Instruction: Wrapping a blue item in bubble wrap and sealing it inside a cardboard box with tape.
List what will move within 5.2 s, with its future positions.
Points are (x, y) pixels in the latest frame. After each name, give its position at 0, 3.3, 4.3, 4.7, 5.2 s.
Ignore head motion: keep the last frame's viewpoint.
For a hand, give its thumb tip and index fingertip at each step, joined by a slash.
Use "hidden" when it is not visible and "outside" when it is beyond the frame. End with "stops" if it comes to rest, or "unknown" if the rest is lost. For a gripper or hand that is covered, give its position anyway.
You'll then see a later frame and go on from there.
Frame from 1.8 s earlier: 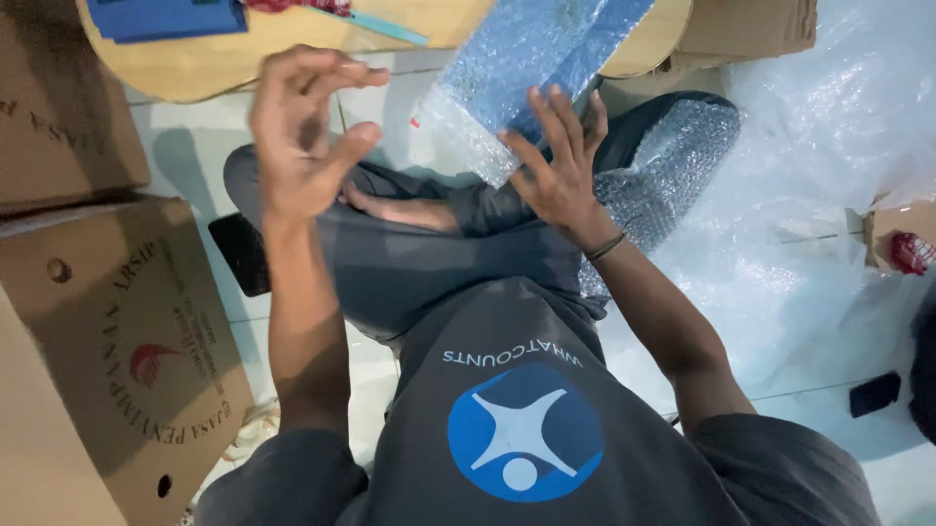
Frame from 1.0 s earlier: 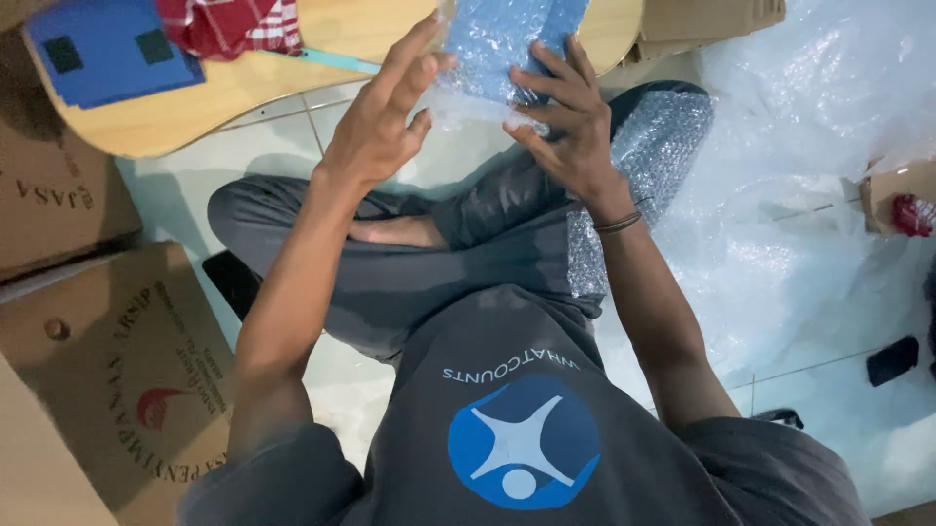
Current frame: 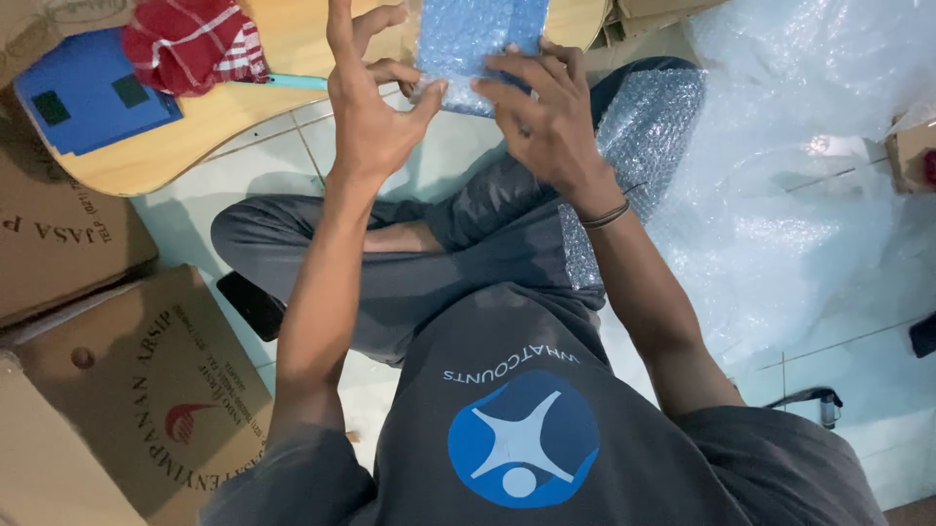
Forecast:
blue item in bubble wrap: (480, 47) (475, 71) (476, 50) stops
left hand: (435, 83)/outside (477, 51)/(507, 7) (481, 40)/(471, 6) (481, 31)/(450, 14) (467, 16)/(462, 12)
right hand: (491, 96)/(478, 85) (467, 117)/(504, 67) (471, 91)/(482, 81) (460, 93)/(487, 91) (461, 97)/(476, 59)

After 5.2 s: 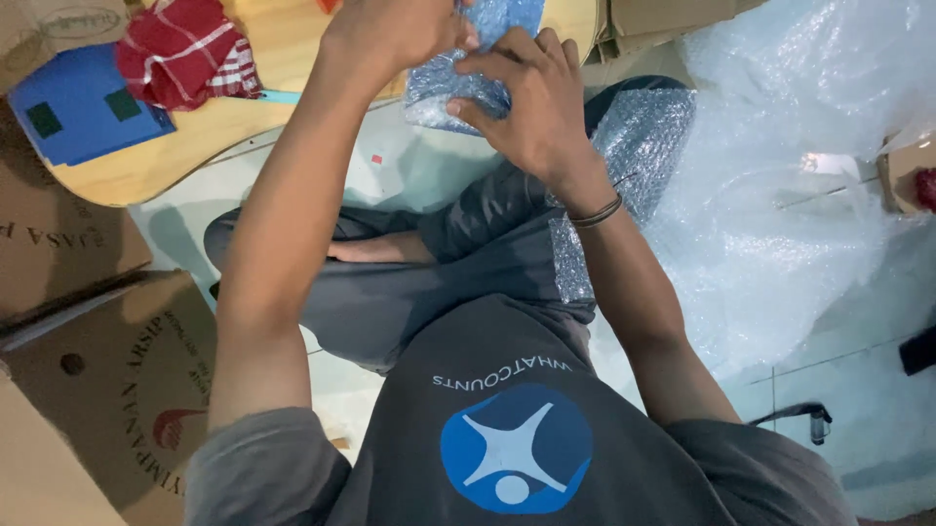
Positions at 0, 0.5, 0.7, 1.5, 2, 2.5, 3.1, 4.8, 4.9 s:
blue item in bubble wrap: (465, 61) (407, 84) (364, 91) (385, 84) (410, 76) (300, 116) (307, 85) stops
left hand: (458, 26)/(453, 23) (439, 47)/(415, 43) (402, 127)/(379, 134) (424, 108)/(436, 118) (430, 128)/(419, 108) (398, 144)/(377, 113) (336, 165)/(294, 138) (370, 108)/(353, 28) (273, 137)/(333, 60)
right hand: (450, 105)/(464, 69) (474, 116)/(496, 85) (487, 139)/(513, 108) (506, 115)/(523, 102) (473, 147)/(483, 131) outside outside/(608, 0) unknown

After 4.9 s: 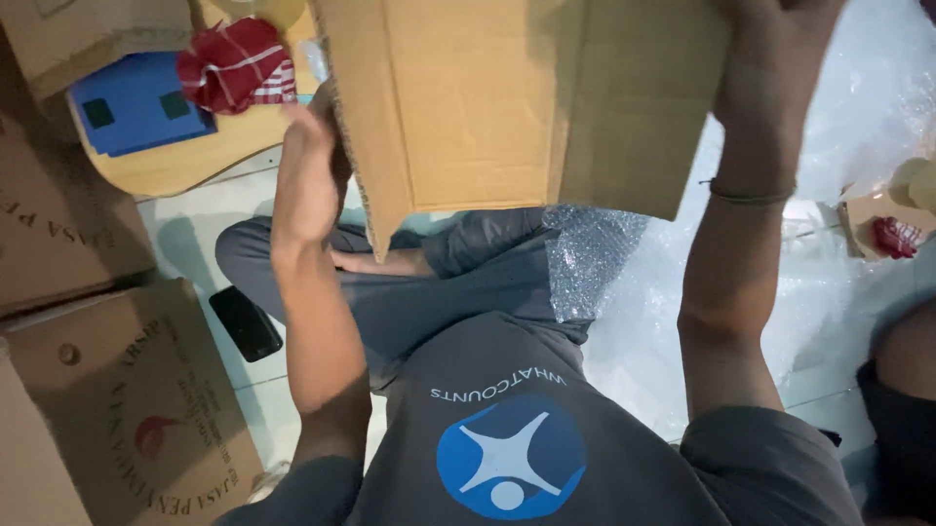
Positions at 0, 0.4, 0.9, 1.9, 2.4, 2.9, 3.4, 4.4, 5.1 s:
blue item in bubble wrap: (314, 58) (314, 58) (314, 58) (714, 73) (545, 79) (500, 73) (469, 95) (464, 93) (467, 82)
brown cardboard sheet: (519, 102) (384, 124) (207, 151) (379, 120) (408, 134) (428, 137) (470, 104) (467, 99) (467, 80)
left hand: (311, 123)/(362, 64) (317, 229)/(303, 186) (216, 281)/(186, 224) (335, 227)/(331, 208) (476, 211)/(429, 168) (494, 203)/(461, 170) (459, 213)/(458, 172) (472, 219)/(439, 184) (382, 151)/(387, 104)
right hand: outside (576, 27)/(563, 23) (440, 81)/(434, 104) (772, 130)/(766, 110) (606, 120)/(591, 113) (523, 108)/(502, 127) (470, 124)/(440, 147) (537, 136)/(548, 95) (586, 207)/(578, 100)

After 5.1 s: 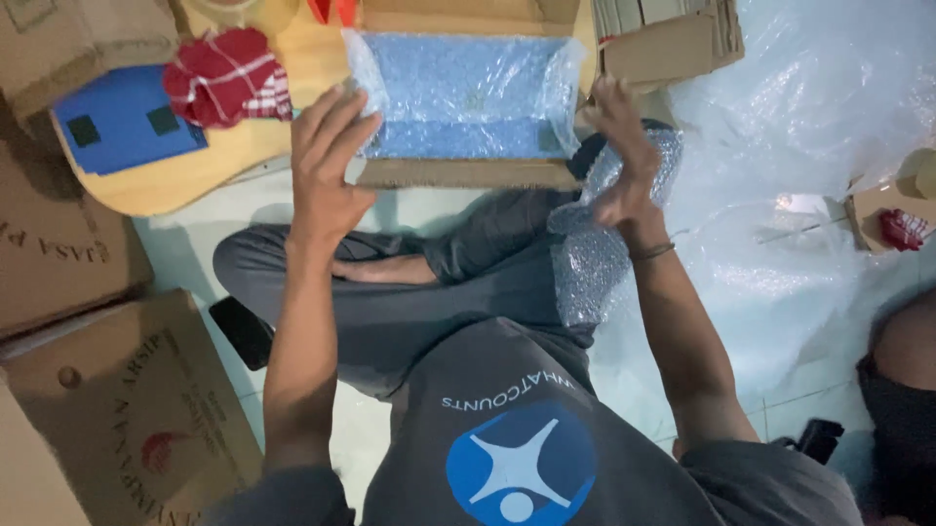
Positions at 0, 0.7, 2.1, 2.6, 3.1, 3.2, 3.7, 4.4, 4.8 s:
blue item in bubble wrap: (465, 96) (463, 72) (462, 21) (491, 21) (509, 24) (512, 39) hidden hidden hidden
brown cardboard sheet: (465, 91) (466, 78) (460, 71) (464, 81) (468, 77) (471, 70) (471, 61) (467, 58) (465, 54)
left hand: (379, 163)/(384, 115) (401, 150)/(382, 114) (423, 91)/(389, 90) unknown
right hand: (587, 218)/(577, 109) (550, 140)/(555, 91) (494, 114)/(487, 83) (460, 124)/(471, 77) (462, 127)/(474, 85) (463, 125)/(475, 84) (471, 127)/(479, 88) (474, 125)/(475, 66) (458, 126)/(471, 60)

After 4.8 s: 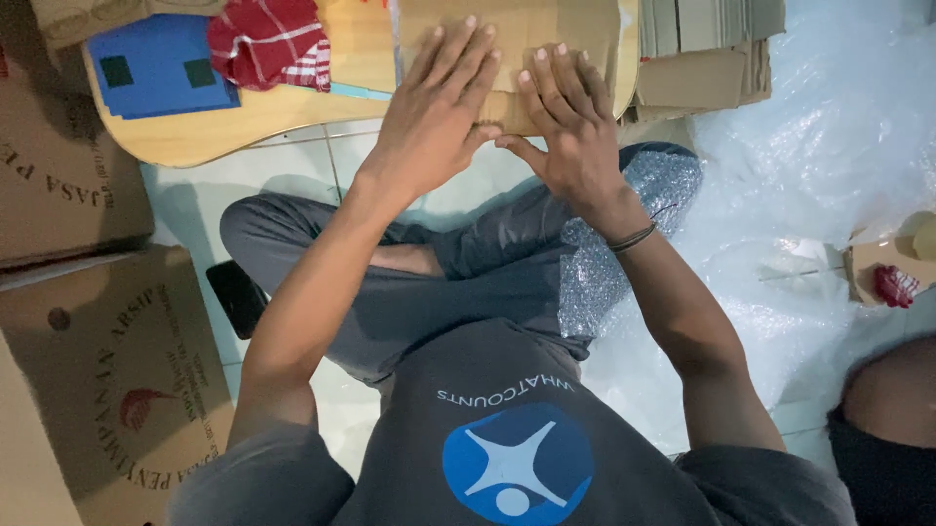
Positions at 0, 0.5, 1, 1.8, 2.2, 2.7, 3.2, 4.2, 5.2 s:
left hand: (496, 126)/(493, 50) (488, 123)/(486, 58) (368, 26)/outside outside outside outside (487, 2)/outside (486, 3)/outside (507, 22)/(539, 0)
right hand: (492, 130)/(518, 68) (516, 32)/(525, 35) outside outside outside outside outside outside outside

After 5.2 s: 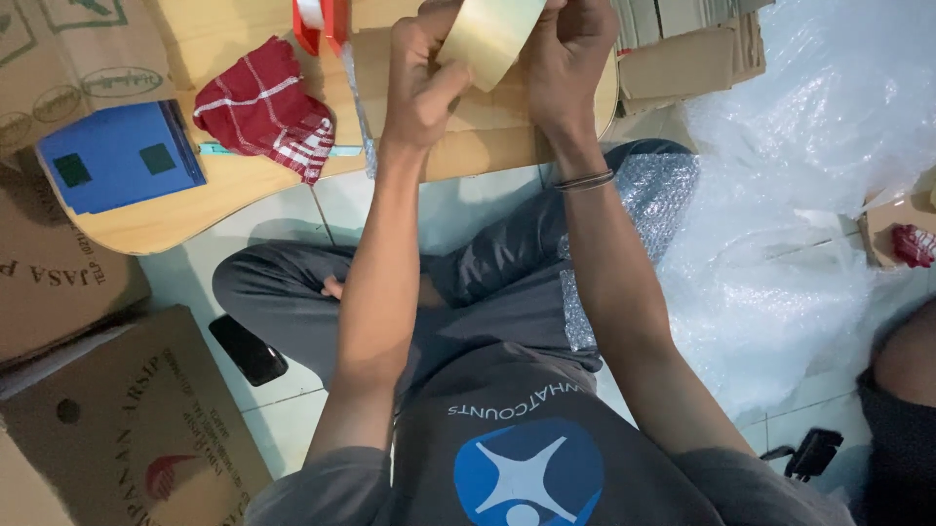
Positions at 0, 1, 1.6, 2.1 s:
left hand: (466, 71)/(497, 45) (469, 65)/(499, 27) (471, 63)/(497, 44) (492, 75)/(511, 44)

